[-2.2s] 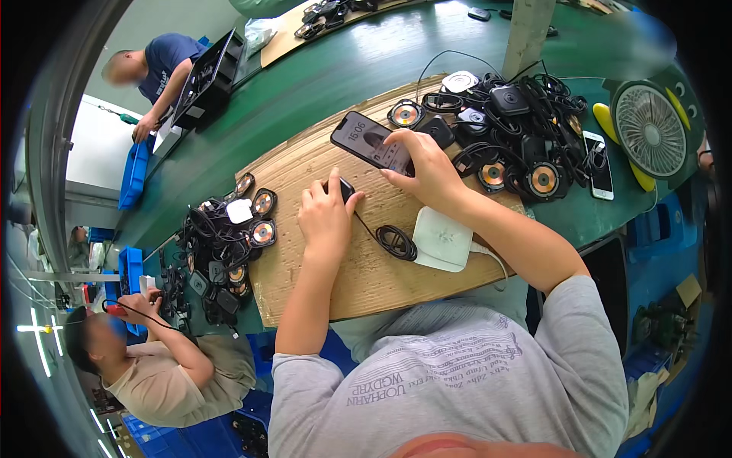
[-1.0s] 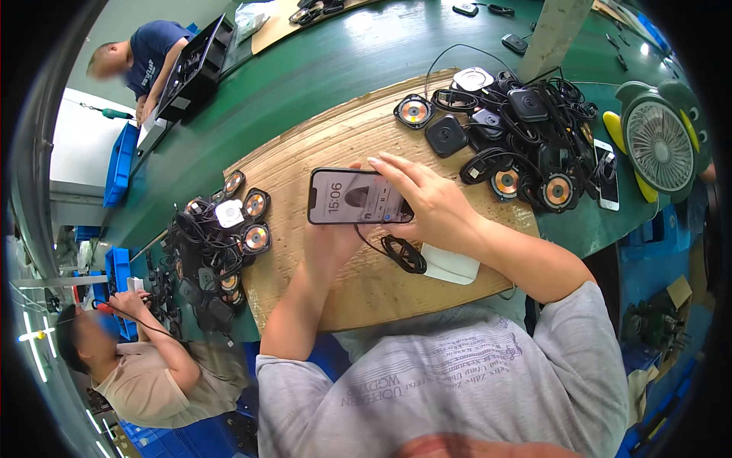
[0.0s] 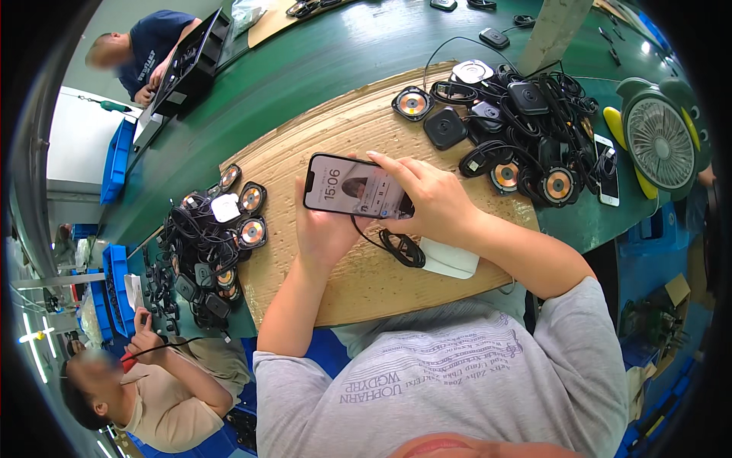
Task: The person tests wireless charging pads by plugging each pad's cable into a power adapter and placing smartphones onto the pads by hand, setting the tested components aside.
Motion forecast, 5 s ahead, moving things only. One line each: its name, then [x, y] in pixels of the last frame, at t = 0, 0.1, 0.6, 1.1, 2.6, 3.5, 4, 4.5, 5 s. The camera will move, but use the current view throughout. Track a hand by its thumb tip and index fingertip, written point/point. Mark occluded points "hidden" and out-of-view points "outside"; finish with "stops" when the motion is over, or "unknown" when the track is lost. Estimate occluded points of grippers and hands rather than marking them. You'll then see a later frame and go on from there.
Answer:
black smartphone with lit screen: [358, 188] [360, 184] [359, 188] [358, 188] [385, 160] stops
white power adapter: [450, 258] [450, 258] [450, 258] [450, 258] [463, 253] [482, 257] stops
black charging pad with cable: hidden hidden hidden hidden [325, 198] [234, 224] stops
black charging pad with cable: [444, 3] [444, 3] [444, 3] [444, 3] [444, 3] [444, 3] [322, 17] [352, 15] [647, 48]
black charging pad with cable: [494, 38] [494, 38] [494, 38] [494, 38] [494, 38] [401, 52] [399, 64] [377, 65] [521, 52]
left hand: [316, 178]/[354, 158] [298, 176]/[351, 151] [298, 176]/[352, 154] [298, 176]/[353, 153] [381, 233]/[392, 226] [168, 231]/[166, 222] [220, 205]/[215, 189] [234, 197]/[231, 182] [239, 194]/[238, 180]
right hand: [387, 220]/[372, 156] [389, 217]/[376, 152] [391, 221]/[374, 158] [389, 221]/[373, 158] [457, 277]/[445, 237] [430, 40]/[418, 31] [399, 19]/[400, 12] [414, 21]/[426, 23] [496, 18]/[507, 5]

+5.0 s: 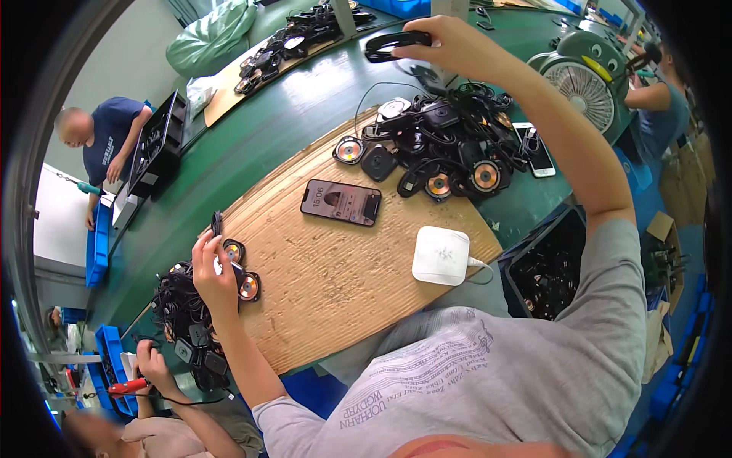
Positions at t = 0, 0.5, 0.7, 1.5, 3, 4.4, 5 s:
black smartphone with lit screen: [341, 203] [341, 203] [341, 203] [341, 203] [341, 203] [307, 202] [309, 205]
white power adapter: [440, 255] [440, 255] [440, 255] [440, 255] [426, 261] [411, 251] [411, 251]
black charging pad with cable: [400, 48] [323, 299] [315, 289] [317, 287] [306, 295] [293, 225] hidden
black charging pad with cable: [428, 78] [416, 125] stops
black charging pad with cable: hidden hidden hidden hidden [389, 69] [389, 69] [355, 59]
left hand: [222, 251]/[220, 238] [319, 226]/[310, 207] [327, 231]/[322, 219] [336, 238]/[332, 225] [386, 278]/[391, 274] [280, 221]/[294, 200] [290, 212]/[305, 197]
right hand: [397, 58]/[405, 44] [336, 231]/[330, 228] [344, 220]/[334, 212] [352, 221]/[346, 208] [440, 293]/[419, 253] [332, 224]/[313, 187] [369, 75]/[369, 68]

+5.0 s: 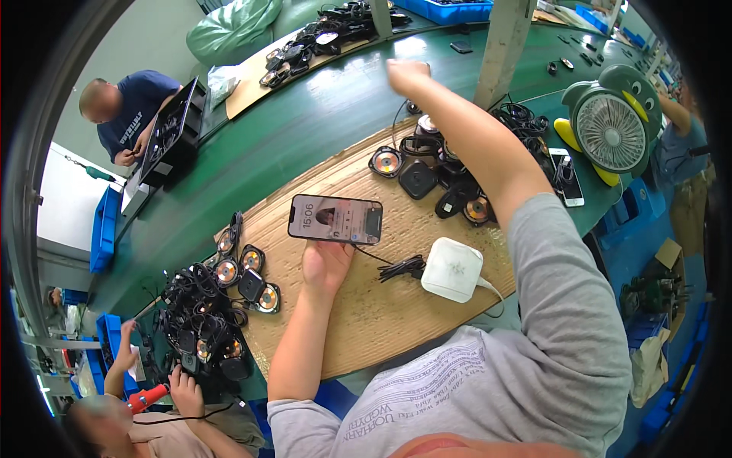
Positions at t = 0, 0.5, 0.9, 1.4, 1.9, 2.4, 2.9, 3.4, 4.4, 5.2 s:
black smartphone with lit screen: [335, 219] [336, 219] [338, 219] [343, 231] [350, 236] [349, 236] [350, 235] [354, 222] [370, 216] [370, 216]
white power adapter: [452, 269] [452, 269] [452, 269] [452, 269] [452, 269] [452, 269] [452, 269] [452, 269] [468, 273] [452, 273]
black charging pad with cable: [392, 68] [372, 61] [459, 138] stops
left hand: [314, 224]/[330, 210] [315, 223]/[332, 208] [317, 221]/[334, 206] [309, 231]/[332, 212] [296, 247]/[341, 219] [285, 247]/[335, 217] [290, 243]/[336, 217] [304, 226]/[339, 213] [349, 264]/[337, 262] [321, 265]/[322, 255]
right hand: [398, 83]/[399, 76] [367, 56]/[361, 48] [495, 97]/[477, 79] [378, 263]/[352, 203] [380, 262]/[356, 206] [382, 264]/[357, 205] [388, 264]/[358, 208] [383, 255]/[364, 197] [472, 292]/[466, 250] [400, 202]/[374, 182]

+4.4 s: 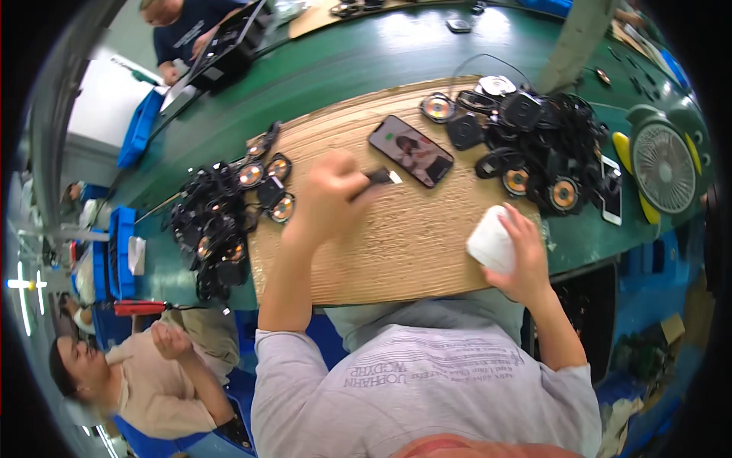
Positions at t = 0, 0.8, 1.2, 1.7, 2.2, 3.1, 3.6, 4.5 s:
white power adapter: [492, 240] [476, 233] [476, 233] [476, 233] [476, 233] [476, 233] [476, 233] [453, 242]
black charging pad with cable: [459, 25] [459, 25] [426, 26] [365, 25] [319, 169] [353, 179] [338, 176] [305, 204]
left hand: [376, 193]/[363, 187] [347, 187]/[351, 177] [381, 214]/[391, 200] [355, 187]/[337, 155] [358, 205]/[366, 201] [396, 227]/[405, 219] [398, 222]/[404, 213] [405, 242]/[411, 242]
right hand: [489, 266]/[497, 219] [444, 149]/[424, 120] [430, 34]/[443, 24] [376, 20]/[381, 22] [341, 134]/[340, 140] [435, 240]/[424, 227] [443, 249]/[431, 224] [450, 274]/[462, 224]

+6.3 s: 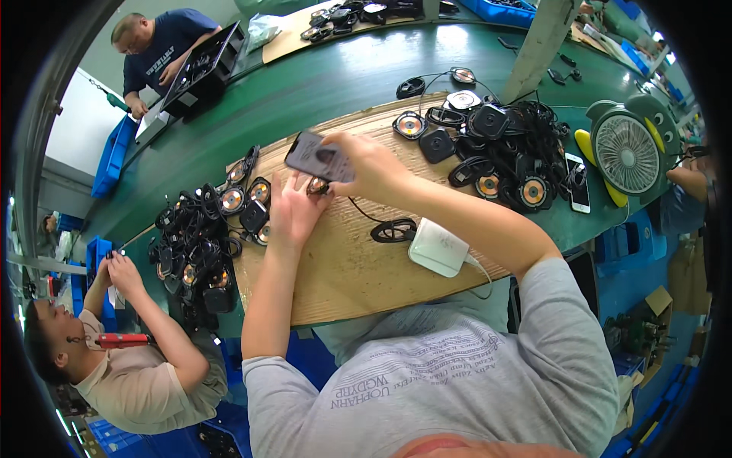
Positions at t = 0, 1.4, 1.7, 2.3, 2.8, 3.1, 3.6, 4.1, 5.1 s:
black smartphone with lit screen: [321, 158] [310, 180] [311, 178] [311, 175] [309, 178] [310, 178] [310, 178] [311, 178] [356, 180]
black charging pad with cable: [463, 76] [528, 123] [526, 147] stops
right hand: [343, 182]/[333, 139] [545, 90]/[528, 64] [558, 110]/[532, 85] [535, 237]/[512, 230] [511, 260]/[487, 257] [500, 278]/[473, 279] [494, 310]/[466, 316] [414, 218]/[385, 197] [384, 223]/[377, 156]

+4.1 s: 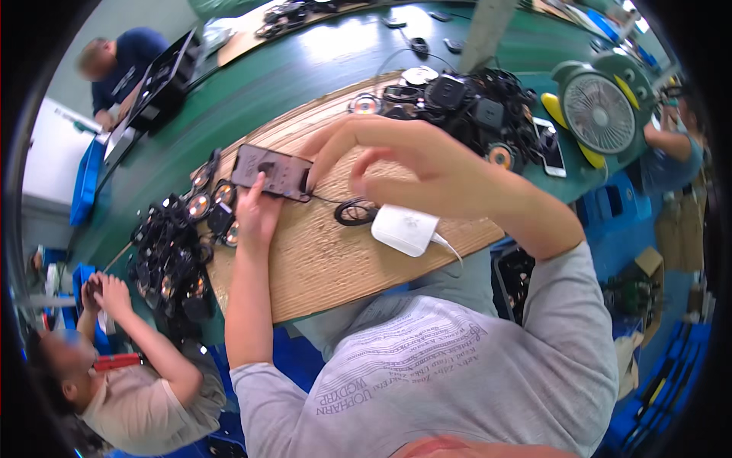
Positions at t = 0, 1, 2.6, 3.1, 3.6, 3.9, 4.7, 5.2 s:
black smartphone with lit screen: [273, 173] [315, 168] [322, 165] [323, 166] [314, 166] [318, 159] [321, 161] hidden
black charging pad with cable: [393, 23] [393, 23] [393, 23] [393, 23] [393, 23] [302, 44] [355, 59] [346, 47]
black charging pad with cable: [453, 46] [453, 46] [453, 46] [453, 46] [453, 46] [453, 46] [368, 63] [357, 54]
black charging pad with cable: [439, 16] [439, 16] [439, 16] [439, 16] [439, 16] [439, 16] [439, 16] [299, 32]
left hand: [263, 174]/[260, 158] [315, 178]/[315, 155] [264, 166]/[311, 144] [265, 165]/[312, 143] [265, 164]/[301, 145] [271, 158]/[301, 140] [274, 159]/[304, 143] unknown
right hand: [364, 191]/[330, 173] [349, 208]/[333, 141] [354, 210]/[339, 141] [355, 211]/[340, 141] [354, 181]/[335, 126] [324, 89]/[317, 63] [391, 42]/[393, 35] [377, 41]/[384, 31]

